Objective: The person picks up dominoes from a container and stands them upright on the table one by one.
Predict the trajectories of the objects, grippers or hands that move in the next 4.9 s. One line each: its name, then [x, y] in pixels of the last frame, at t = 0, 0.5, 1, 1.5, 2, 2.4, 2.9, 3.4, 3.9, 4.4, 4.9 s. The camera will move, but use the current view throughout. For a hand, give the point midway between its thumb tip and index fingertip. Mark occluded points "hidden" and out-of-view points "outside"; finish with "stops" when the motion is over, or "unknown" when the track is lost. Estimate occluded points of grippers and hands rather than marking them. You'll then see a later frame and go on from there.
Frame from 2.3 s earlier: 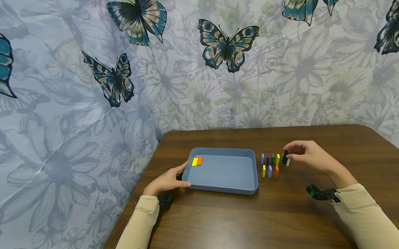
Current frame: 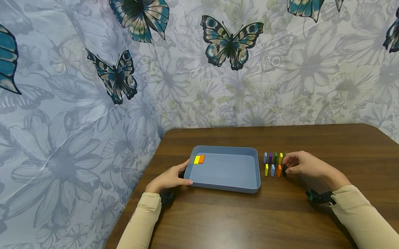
right hand: [285, 170] [286, 163] [255, 149] [220, 149] [207, 152] [203, 154] [200, 158] [201, 161] [204, 165] [204, 167] [206, 164]

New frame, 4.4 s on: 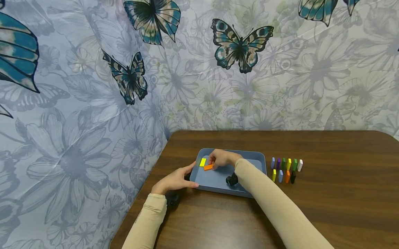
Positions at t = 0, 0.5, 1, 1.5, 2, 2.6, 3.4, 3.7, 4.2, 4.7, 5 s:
orange domino: [208, 167] [210, 164] [214, 161] [218, 160] [220, 160] [230, 159] [262, 159] [278, 159] [298, 163] [303, 168] [302, 172]
right hand: [211, 169] [213, 166] [215, 161] [219, 158] [222, 158] [228, 154] [262, 154] [279, 155] [300, 159] [306, 165] [303, 168]

